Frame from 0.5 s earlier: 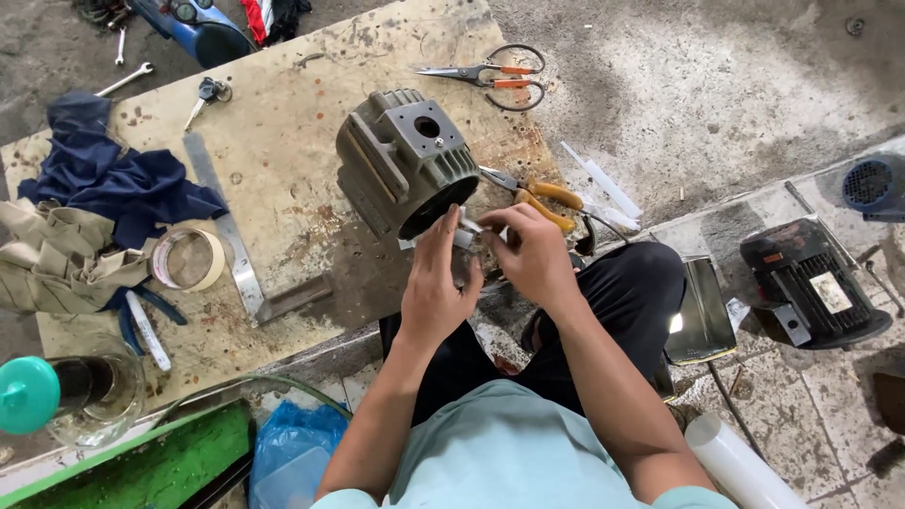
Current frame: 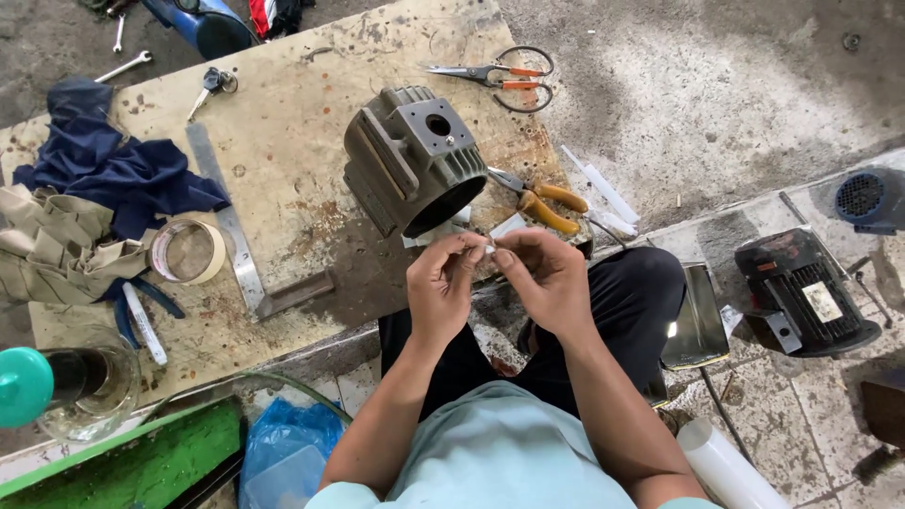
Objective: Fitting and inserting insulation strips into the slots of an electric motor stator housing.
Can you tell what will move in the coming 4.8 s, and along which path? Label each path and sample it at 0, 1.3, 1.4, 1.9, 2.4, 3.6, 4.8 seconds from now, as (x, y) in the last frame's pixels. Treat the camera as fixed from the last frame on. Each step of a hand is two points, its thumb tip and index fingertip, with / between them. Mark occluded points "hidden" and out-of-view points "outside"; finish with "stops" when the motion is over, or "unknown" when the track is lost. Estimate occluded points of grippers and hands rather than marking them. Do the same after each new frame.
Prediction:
white insulation strip: (488, 249) (493, 248) (496, 248) (492, 250) (483, 244) (476, 230) (502, 256)
yellow-handled needle-nose pliers: (537, 198) (537, 198) (537, 198) (537, 198) (537, 198) (520, 265) (550, 253)
left hand: (479, 247)/(485, 239) (483, 253)/(488, 237) (485, 252)/(490, 236) (485, 244)/(485, 241) (471, 241)/(480, 243) (477, 235)/(471, 217) (492, 255)/(501, 246)
right hand: (501, 252)/(495, 248) (504, 242)/(496, 245) (505, 242)/(499, 245) (505, 245)/(498, 247) (495, 241)/(488, 245) (508, 279)/(495, 232) (509, 251)/(507, 263)

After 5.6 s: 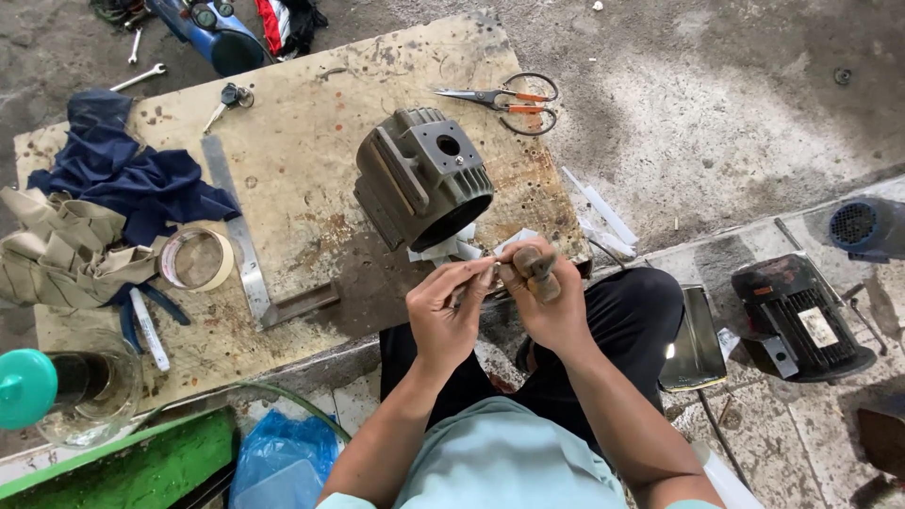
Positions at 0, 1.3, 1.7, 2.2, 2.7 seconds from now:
white insulation strip: (495, 266) (478, 258) (480, 257) (482, 259) (485, 267)
yellow-handled needle-nose pliers: (542, 276) (517, 290) (516, 277) (512, 279) (536, 213)
left hand: (488, 271)/(489, 259) (480, 264)/(474, 246) (479, 261)/(475, 243) (477, 265)/(472, 247) (476, 273)/(471, 233)
right hand: (504, 256)/(513, 277) (501, 304)/(492, 265) (501, 280)/(500, 241) (498, 287)/(497, 239) (526, 237)/(536, 210)

